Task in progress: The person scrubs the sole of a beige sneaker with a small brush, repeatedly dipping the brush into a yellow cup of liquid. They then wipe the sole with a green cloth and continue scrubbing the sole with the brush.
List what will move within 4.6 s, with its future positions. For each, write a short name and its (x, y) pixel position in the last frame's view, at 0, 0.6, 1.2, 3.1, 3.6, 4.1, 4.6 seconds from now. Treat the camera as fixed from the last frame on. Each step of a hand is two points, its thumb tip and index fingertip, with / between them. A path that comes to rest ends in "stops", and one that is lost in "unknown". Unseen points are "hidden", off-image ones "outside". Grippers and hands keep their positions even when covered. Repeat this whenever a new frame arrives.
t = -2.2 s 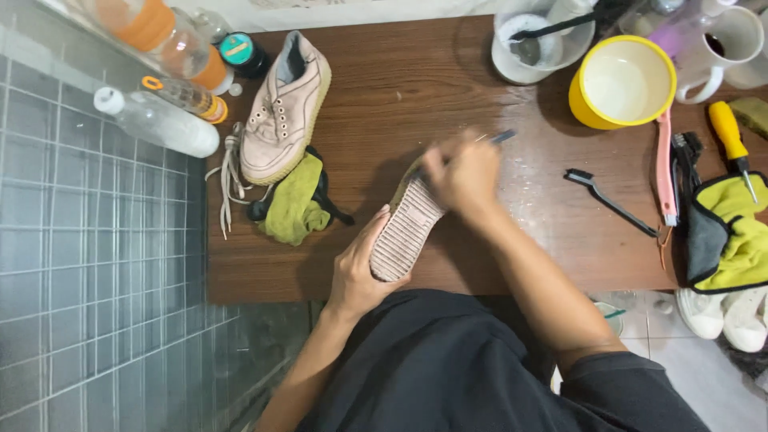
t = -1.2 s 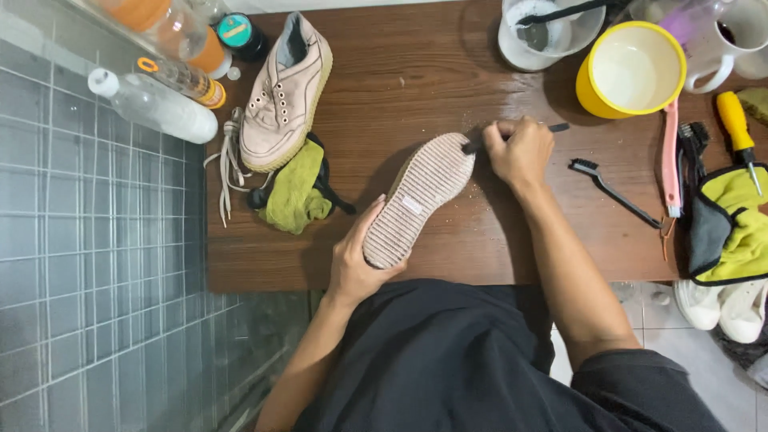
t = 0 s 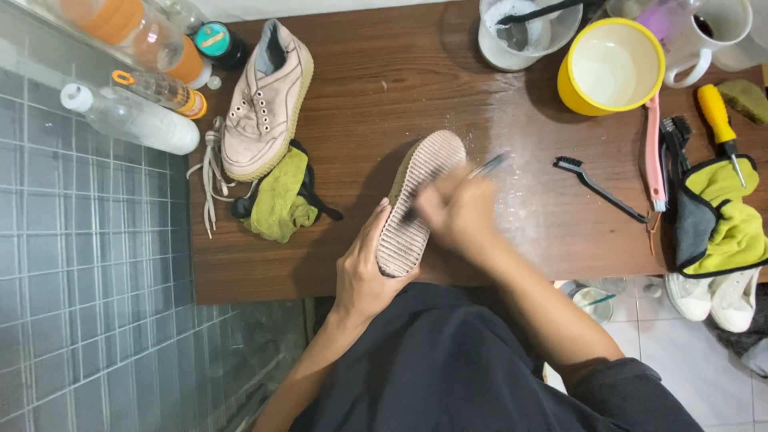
beige sneaker with ribbed sole: (416, 202) (415, 205) (411, 205) (398, 201) stops
small black scrubbing brush: (456, 188) (471, 157) (461, 167) (635, 143) stops
black long-handled brush: hidden hidden hidden hidden hidden outside (556, 137)
left hand: (416, 261)/(387, 206) (416, 263)/(388, 209) (415, 264)/(384, 207) (391, 256)/(360, 199) (389, 253)/(360, 196) (389, 253)/(360, 196) (395, 254)/(364, 196)
right hand: (424, 187)/(438, 208) (439, 153)/(451, 173) (431, 157)/(448, 173) unknown

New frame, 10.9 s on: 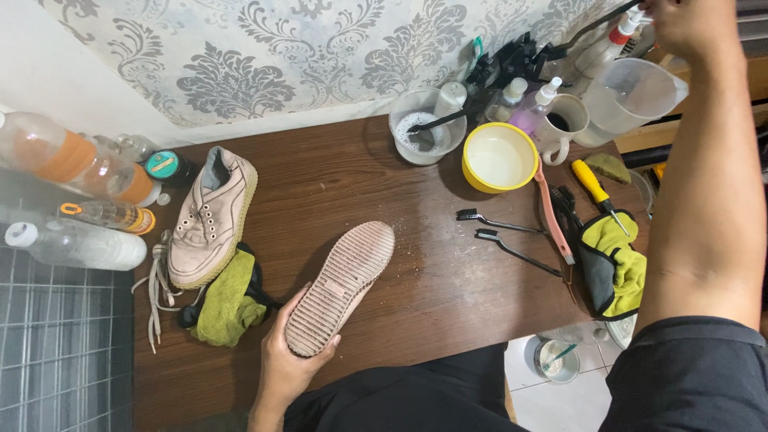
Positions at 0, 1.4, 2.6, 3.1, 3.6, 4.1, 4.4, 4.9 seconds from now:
black detailing brush: hidden hidden hidden hidden (510, 57) (530, 21) (528, 24) hidden
right hand: outside/(642, 4) (532, 40)/(549, 39) (523, 56)/(519, 47) (515, 48)/(517, 48) (498, 64)/(512, 52) outside (524, 18)/(535, 7) (515, 56)/(531, 26)

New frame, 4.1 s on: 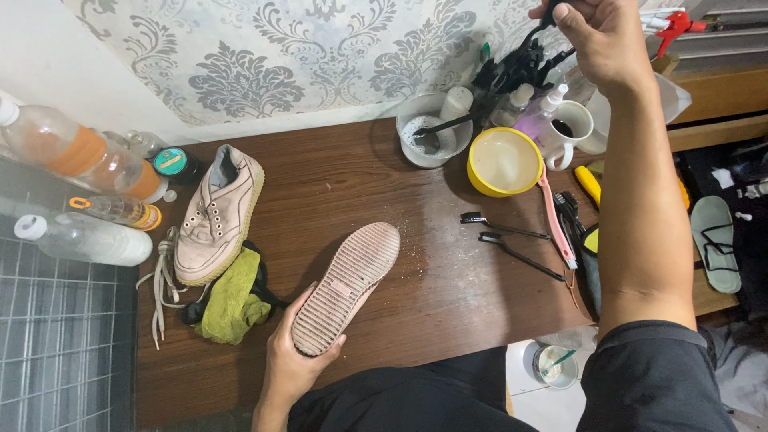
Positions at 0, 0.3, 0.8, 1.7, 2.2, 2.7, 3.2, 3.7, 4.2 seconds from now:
beige sneaker with ribbed sole: (347, 287) (347, 288) (347, 288) (349, 285) (344, 276) (339, 272) (334, 271) (335, 269) (345, 243)
small black scrubbing brush: (505, 228) (505, 228) (505, 228) (497, 226) (454, 225) (442, 201) (453, 131) (416, 172) (372, 220)
left hand: (345, 341)/(310, 288) (344, 341)/(311, 289) (345, 341)/(311, 289) (346, 340)/(313, 288) (348, 328)/(310, 287) (345, 320)/(303, 282) (340, 318)/(297, 281) (342, 316)/(296, 280) (353, 295)/(316, 253)
right hand: (556, 7)/(547, 7) (530, 26)/(542, 16) (521, 63)/(538, 33) (511, 227)/(511, 220) (469, 228)/(460, 222) (458, 197)/(440, 205) (454, 137)/(450, 137) (486, 103)/(488, 109) (380, 228)/(385, 222)

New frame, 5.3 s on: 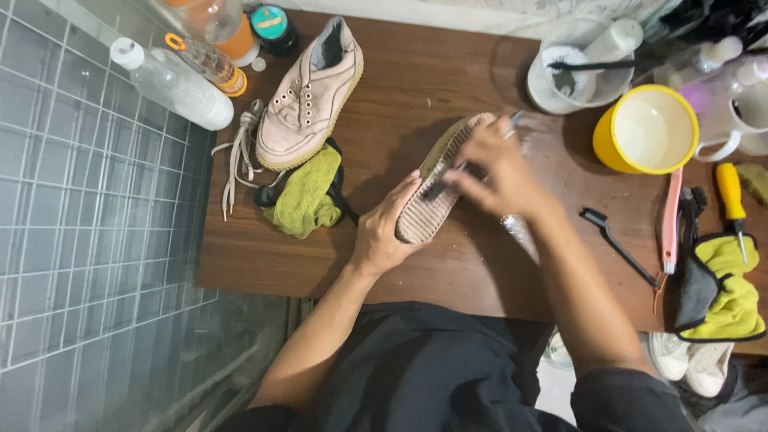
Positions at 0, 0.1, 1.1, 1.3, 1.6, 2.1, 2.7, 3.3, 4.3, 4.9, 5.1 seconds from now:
small black scrubbing brush: (472, 157) (492, 140) (500, 154) (492, 153) (505, 139) (509, 132) (512, 107) (505, 127) (455, 174) (461, 176) (527, 159)
right hand: (450, 173)/(465, 166) (459, 163)/(475, 157) (452, 174)/(470, 171) (454, 175)/(472, 168) (470, 157)/(487, 154) (472, 141)/(488, 138) (475, 133)/(489, 127) (467, 145)/(481, 142) (435, 187)/(449, 183) (441, 188)/(455, 184) (489, 164)/(500, 166)

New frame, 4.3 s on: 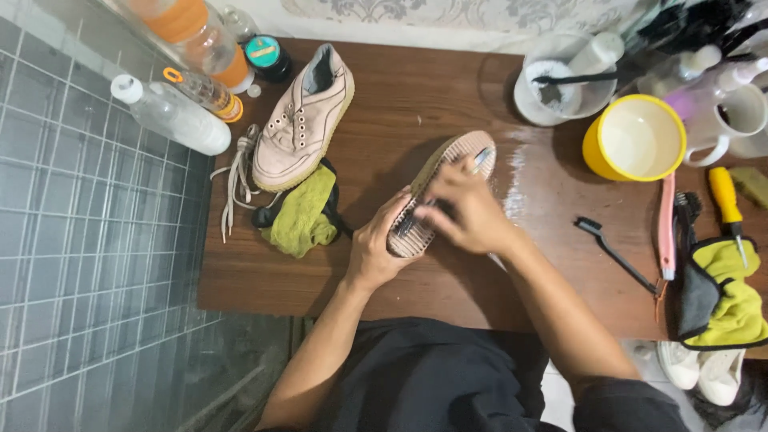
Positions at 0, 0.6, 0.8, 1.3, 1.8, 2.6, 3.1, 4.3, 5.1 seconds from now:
small black scrubbing brush: (445, 188) (451, 191) (515, 171) (496, 200) (527, 185) (518, 197) (458, 228) (613, 75) (467, 200)
left hand: (427, 251)/(408, 200) (426, 252)/(411, 199) (426, 253)/(410, 200) (426, 253)/(414, 203) (426, 253)/(414, 204) (426, 252)/(413, 202) (428, 252)/(414, 202) (431, 246)/(402, 195) (437, 261)/(431, 200)
right hand: (426, 202)/(440, 198) (432, 203)/(445, 198) (479, 178)/(489, 179) (471, 204)/(482, 204) (493, 189)/(503, 191) (478, 209)/(486, 211) (433, 224)/(446, 229) (600, 75)/(597, 75) (444, 183)/(460, 207)

